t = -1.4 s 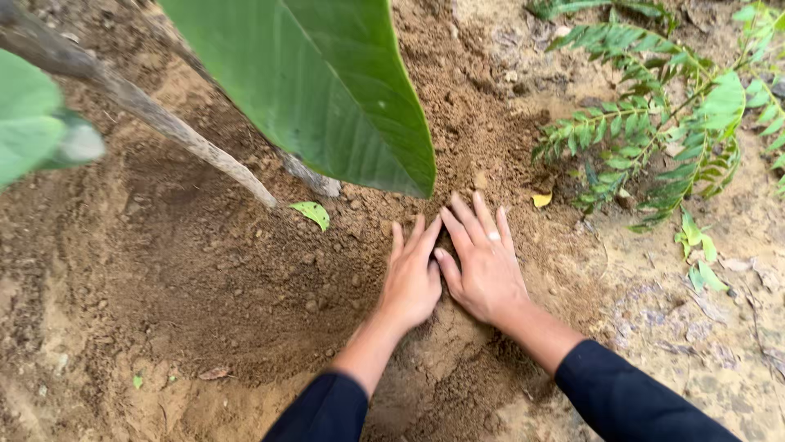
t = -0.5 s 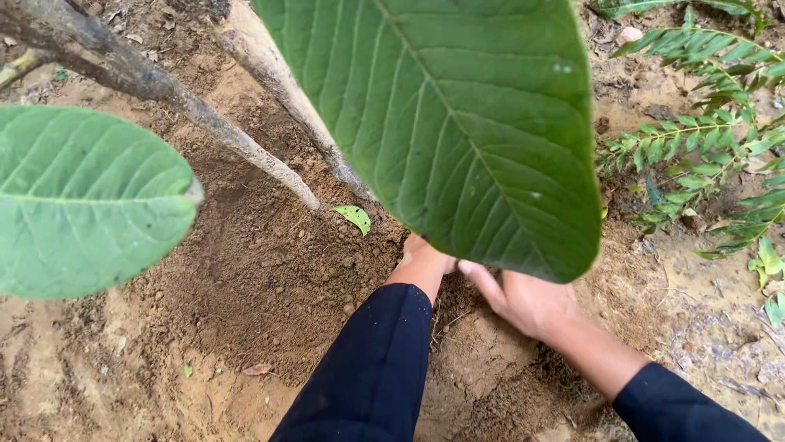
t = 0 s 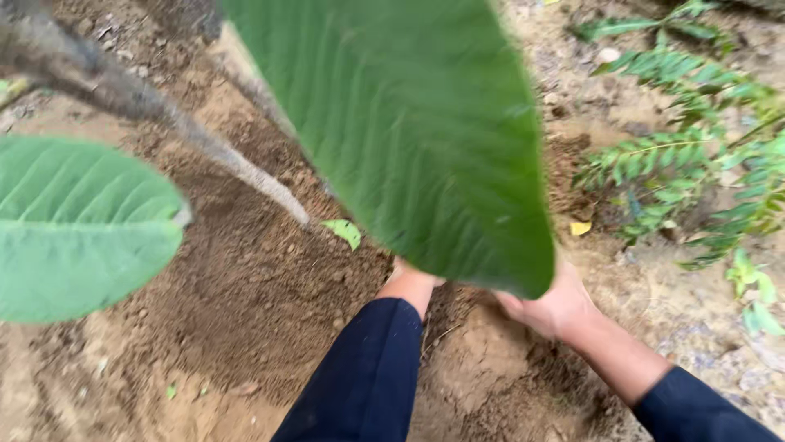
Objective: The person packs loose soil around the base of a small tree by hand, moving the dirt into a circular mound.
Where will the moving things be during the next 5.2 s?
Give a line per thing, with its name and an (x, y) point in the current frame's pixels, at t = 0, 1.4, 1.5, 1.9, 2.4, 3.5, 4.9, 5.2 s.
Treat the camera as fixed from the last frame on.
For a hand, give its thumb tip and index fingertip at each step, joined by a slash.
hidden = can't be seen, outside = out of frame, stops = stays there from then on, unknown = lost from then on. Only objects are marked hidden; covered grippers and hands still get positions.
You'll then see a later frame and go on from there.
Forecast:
loose brown soil: (356, 270) (404, 260) (402, 259) (427, 235) (492, 185) (375, 239) (301, 282) (264, 316)
left hand: (476, 243)/(448, 214) (363, 270)/(285, 225) (373, 288)/(292, 241) (451, 234)/(391, 202) (460, 165)/(425, 150) (402, 288)/(401, 281) (188, 317)/(187, 296) outside/(75, 432)
right hand: (478, 270)/(500, 213) (485, 215)/(512, 160) (484, 211)/(515, 159) (511, 207)/(538, 152) (508, 192)/(554, 149) (396, 247)/(400, 187) (293, 338)/(314, 298) (260, 358)/(274, 313)

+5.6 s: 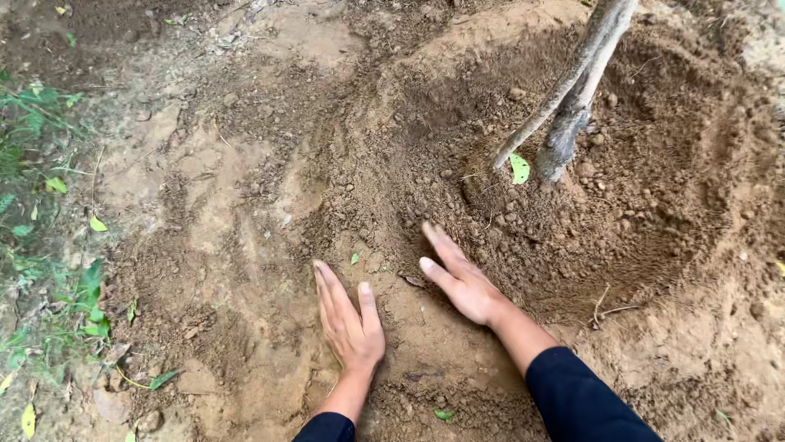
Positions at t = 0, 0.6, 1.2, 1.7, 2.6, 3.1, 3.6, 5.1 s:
loose brown soil: (429, 233) (430, 238) (476, 236) (491, 241) (564, 257) (576, 263) (583, 262) (503, 198)
left hand: (361, 282)/(315, 261) (364, 290)/(329, 267) (409, 308)/(349, 307) (472, 341)/(407, 327) (544, 289)/(527, 256) (610, 289)/(591, 295) (624, 278)/(601, 273) (330, 183)/(328, 163)
right hand: (424, 263)/(428, 226) (419, 265)/(413, 236) (438, 278)/(429, 248) (491, 287)/(475, 272) (607, 400)/(679, 409) (613, 346)/(690, 376) (718, 389)/outside (449, 181)/(454, 183)

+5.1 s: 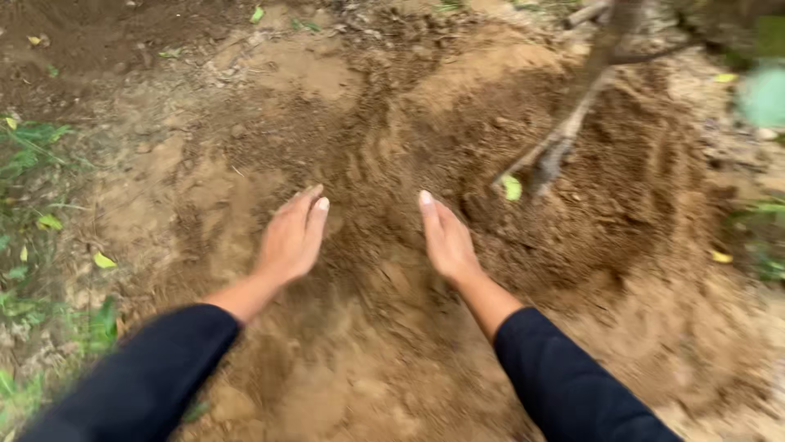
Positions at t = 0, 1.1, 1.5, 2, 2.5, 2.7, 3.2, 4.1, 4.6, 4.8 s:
loose brown soil: (472, 215) (414, 203) (417, 207) (391, 190) (403, 185) (396, 181) (390, 170) (390, 158) (419, 169) (420, 176)
left hand: (321, 208)/(316, 189) (381, 176)/(357, 161) (383, 186)/(370, 170) (385, 221)/(359, 202) (366, 159)/(338, 148) (383, 159)/(361, 138) (343, 119)/(338, 110) (374, 115)/(371, 109) (337, 161)/(340, 152) (327, 170)/(329, 160)
right hand: (427, 202)/(429, 203) (425, 187)/(428, 211) (426, 192)/(436, 210) (387, 192)/(397, 177) (427, 141)/(435, 151) (406, 138)/(422, 148) (422, 119)/(429, 139) (396, 121)/(421, 116) (356, 162)/(385, 144) (347, 188)/(372, 156)

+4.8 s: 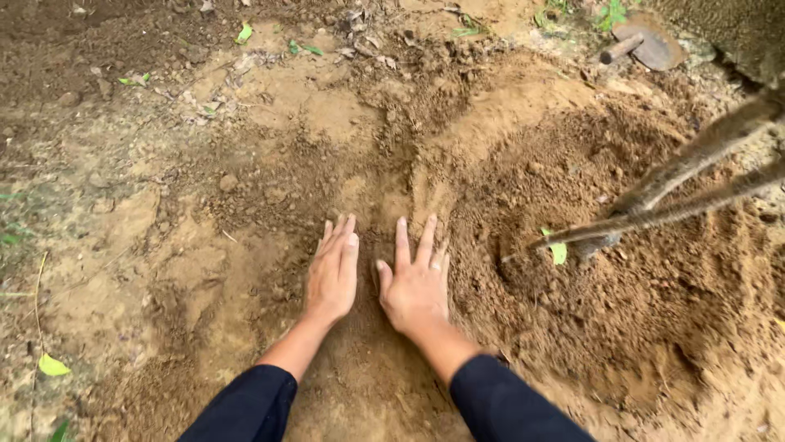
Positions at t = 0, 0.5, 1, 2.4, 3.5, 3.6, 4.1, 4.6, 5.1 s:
loose brown soil: (466, 246) (474, 270) (640, 282) (664, 242) (637, 216) (630, 212) (630, 211) (637, 193) (587, 163)
left hand: (351, 234)/(349, 212) (367, 268)/(361, 236) (541, 302)/(537, 281) (635, 238)/(598, 225) (626, 199)/(592, 193) (616, 197)/(579, 190) (604, 198)/(569, 193) (677, 192)/(641, 169) (580, 186)/(535, 156)
right hand: (376, 256)/(405, 213) (367, 349)/(404, 286) (593, 364)/(581, 289) (703, 250)/(703, 213) (690, 176)/(701, 162) (676, 174)/(685, 154) (683, 191)/(673, 159) (702, 182)/(680, 166) (653, 113)/(640, 97)

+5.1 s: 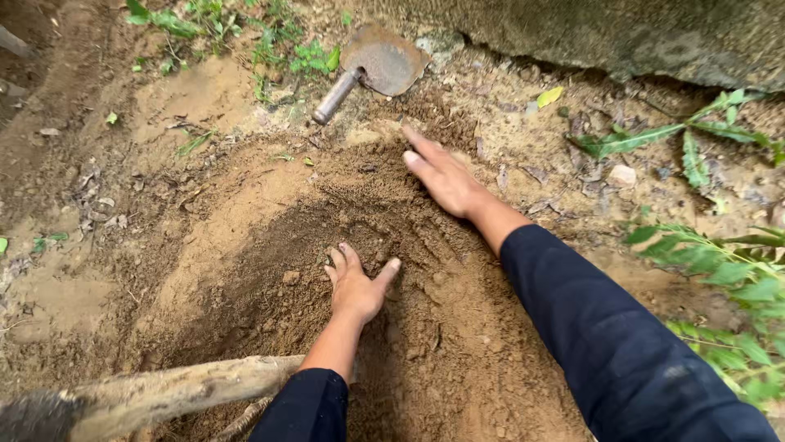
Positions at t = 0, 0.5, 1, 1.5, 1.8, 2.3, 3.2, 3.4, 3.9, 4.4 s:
loose brown soil: (386, 233) (383, 241) (387, 240) (402, 233) (415, 230) (374, 245) (365, 254) (369, 261) (387, 276) (382, 278)
left hand: (396, 260)/(338, 240) (399, 278)/(349, 248) (389, 277)/(363, 266) (384, 233)/(342, 215) (398, 195)/(348, 181) (421, 176)/(381, 163) (453, 201)/(427, 170) (457, 204)/(431, 171) (328, 236)/(281, 250) (428, 301)/(393, 279)
right hand: (410, 156)/(411, 127) (376, 192)/(362, 173) (424, 192)/(420, 154) (449, 203)/(437, 176) (445, 203)/(435, 174) (448, 202)/(437, 174) (486, 182)/(459, 176) (472, 218)/(468, 188) (454, 238)/(454, 195) (450, 236)/(453, 189)

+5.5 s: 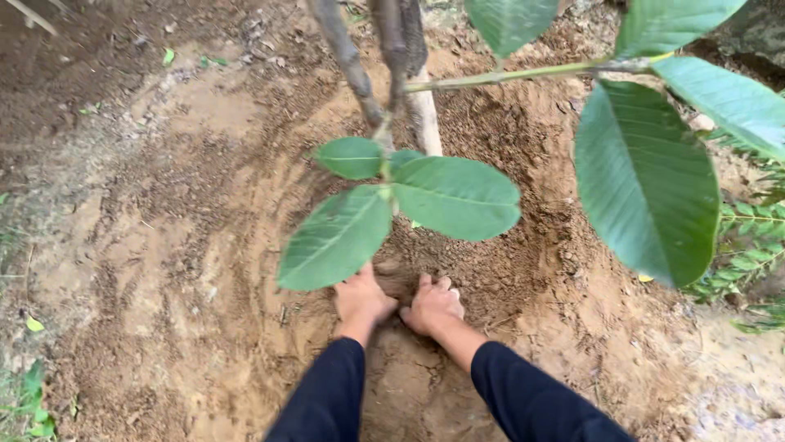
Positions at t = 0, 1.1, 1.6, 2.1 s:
loose brown soil: (423, 255) (426, 269) (469, 278) (513, 307)
left hand: (392, 304)/(357, 245) (392, 304)/(356, 263) (469, 265)/(459, 244) (515, 214)/(508, 198)
right hand: (405, 313)/(430, 283) (440, 306)/(473, 272) (490, 250)/(482, 249) (548, 202)/(538, 191)

